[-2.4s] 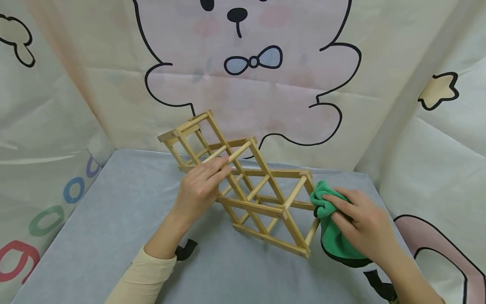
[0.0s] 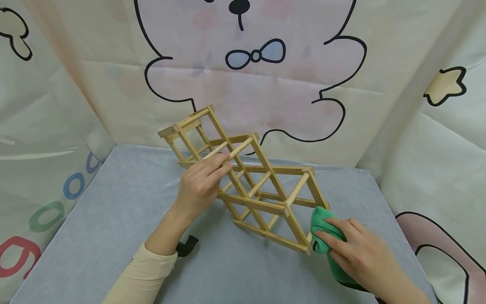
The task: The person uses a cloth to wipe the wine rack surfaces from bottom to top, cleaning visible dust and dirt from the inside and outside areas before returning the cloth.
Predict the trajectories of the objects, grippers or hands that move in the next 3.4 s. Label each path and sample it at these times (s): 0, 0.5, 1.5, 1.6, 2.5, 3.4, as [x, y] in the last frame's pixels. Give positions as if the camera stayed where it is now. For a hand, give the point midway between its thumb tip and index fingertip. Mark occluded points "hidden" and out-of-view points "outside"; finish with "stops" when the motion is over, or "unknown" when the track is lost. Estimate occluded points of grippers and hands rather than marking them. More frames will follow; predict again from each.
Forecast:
wooden lattice wine rack: [245, 182] [245, 183] [251, 179] [252, 178] [252, 169] [255, 171]
green cleaning cloth: [330, 242] [340, 232] [359, 225] [360, 225] [357, 220] [344, 219]
left hand: [232, 166] [231, 166] [240, 161] [243, 160] [259, 163] [262, 172]
right hand: [325, 242] [334, 228] [355, 212] [356, 212] [354, 205] [348, 203]

